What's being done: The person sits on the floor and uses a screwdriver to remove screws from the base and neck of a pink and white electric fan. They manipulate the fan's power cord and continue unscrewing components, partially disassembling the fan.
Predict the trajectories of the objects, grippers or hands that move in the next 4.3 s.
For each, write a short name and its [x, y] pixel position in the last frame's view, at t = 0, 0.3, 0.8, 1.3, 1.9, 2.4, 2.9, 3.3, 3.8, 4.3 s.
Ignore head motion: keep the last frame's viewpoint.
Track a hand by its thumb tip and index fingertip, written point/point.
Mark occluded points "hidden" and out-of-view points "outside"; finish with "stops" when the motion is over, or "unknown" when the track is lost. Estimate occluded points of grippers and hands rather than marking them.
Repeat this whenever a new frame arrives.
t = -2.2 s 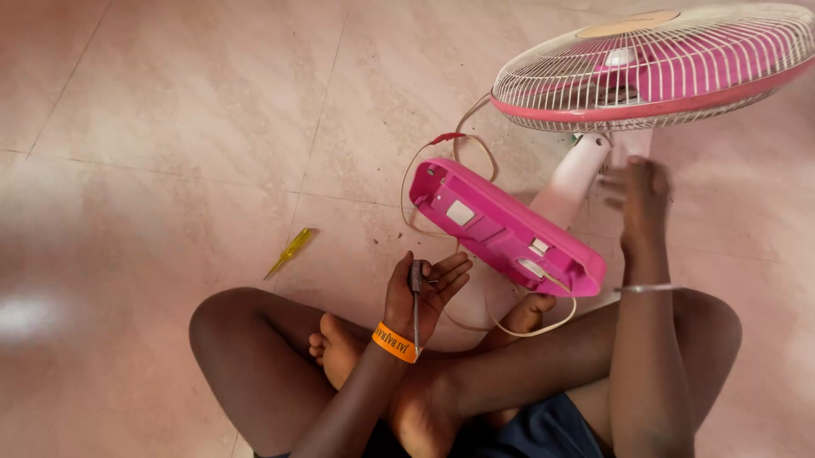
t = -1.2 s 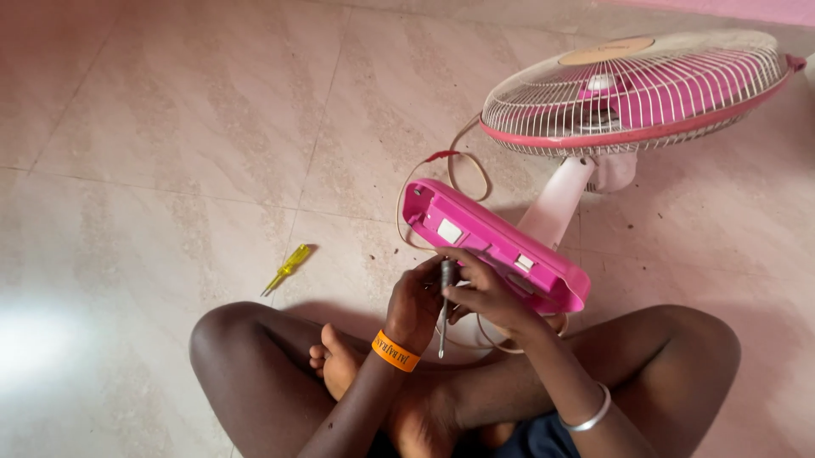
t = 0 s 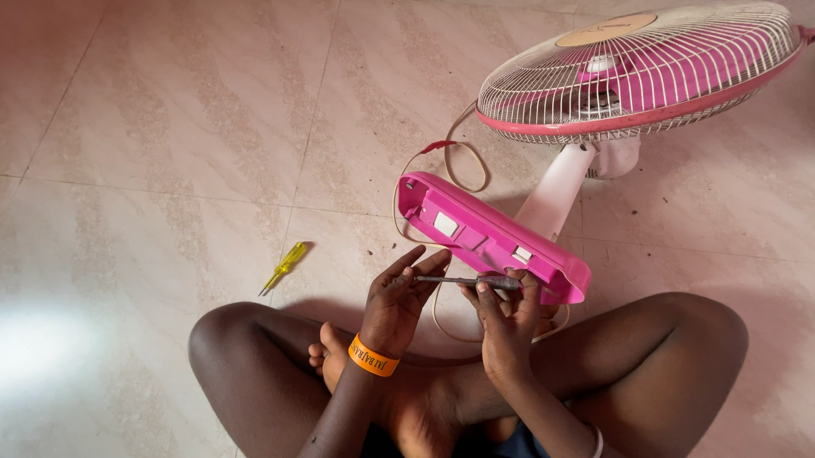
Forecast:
gray-handled screwdriver: [474, 281] [473, 281] [467, 280] [466, 280] [447, 292] [444, 306] [442, 300] [432, 322] [453, 337] [457, 319]
left hand: [410, 265]/[424, 245] [409, 265]/[423, 245] [405, 264]/[413, 243] [404, 264]/[413, 244] [401, 259]/[403, 230] [440, 288]/[446, 258] [423, 283]/[451, 274] [412, 273]/[441, 290] [464, 262]/[474, 289] [488, 261]/[485, 286]
right hand: [483, 286]/[506, 268] [482, 286]/[504, 268] [478, 285]/[496, 275] [475, 287]/[492, 278] [459, 296]/[446, 290] [459, 299]/[447, 299] [458, 300]/[447, 302] [433, 335]/[427, 348] [453, 325]/[445, 338] [466, 304]/[445, 299]

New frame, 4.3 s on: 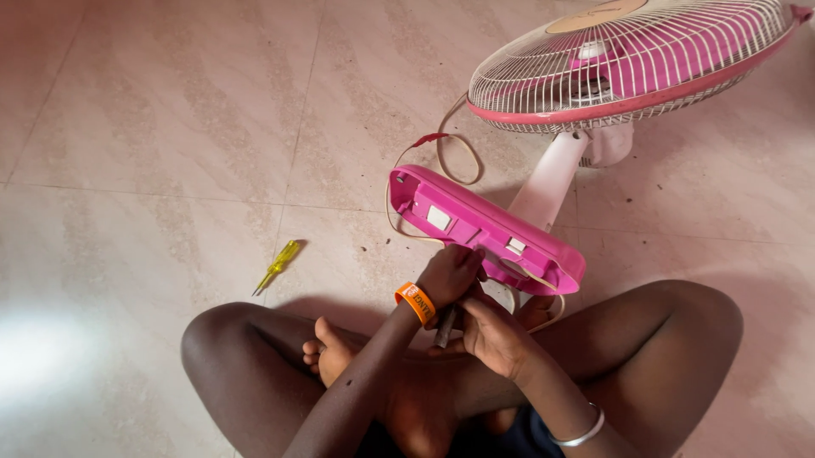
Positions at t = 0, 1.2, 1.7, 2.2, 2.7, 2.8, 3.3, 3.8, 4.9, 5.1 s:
gray-handled screwdriver: [452, 312] [447, 302] [450, 298] [453, 292] [447, 289] stops
left hand: [482, 252]/[480, 278] [483, 244]/[483, 266] [482, 246]/[481, 266] [467, 245]/[476, 263] [464, 246]/[474, 263] [465, 246]/[475, 263] [466, 245]/[473, 260] [466, 243]/[473, 258] [473, 248]/[474, 255] [474, 248]/[474, 255]
right hand: [461, 297]/[440, 293] [450, 296]/[437, 294] [452, 292]/[438, 293] [454, 297]/[445, 292] [434, 316]/[427, 311] [434, 315]/[429, 310] [439, 314]/[433, 308] [433, 312]/[431, 307] stops

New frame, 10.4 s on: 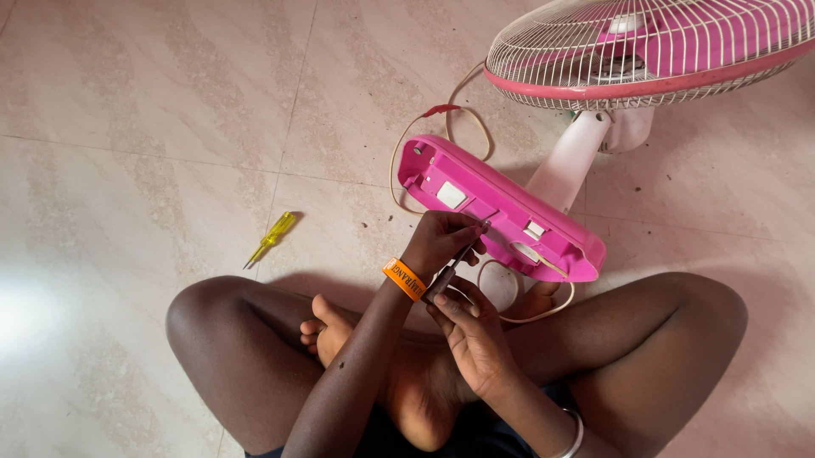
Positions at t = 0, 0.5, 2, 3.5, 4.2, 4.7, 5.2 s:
left hand: [478, 229]/[486, 231] [479, 230]/[486, 232] [477, 231]/[482, 228] [482, 238]/[483, 245] stops

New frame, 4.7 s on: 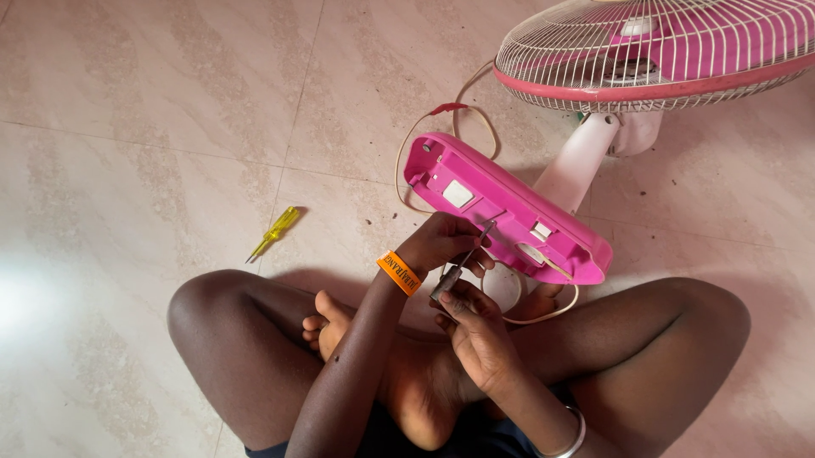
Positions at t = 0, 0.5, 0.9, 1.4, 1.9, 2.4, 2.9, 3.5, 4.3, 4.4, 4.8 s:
right hand: [447, 295]/[446, 284] [446, 297]/[445, 287] [443, 297]/[446, 277] [451, 301]/[450, 268] [449, 295]/[448, 277] [459, 297]/[449, 270] [450, 296]/[450, 286] [461, 294]/[453, 267] [454, 295]/[452, 280] [455, 294]/[451, 276] [450, 296]/[450, 284]

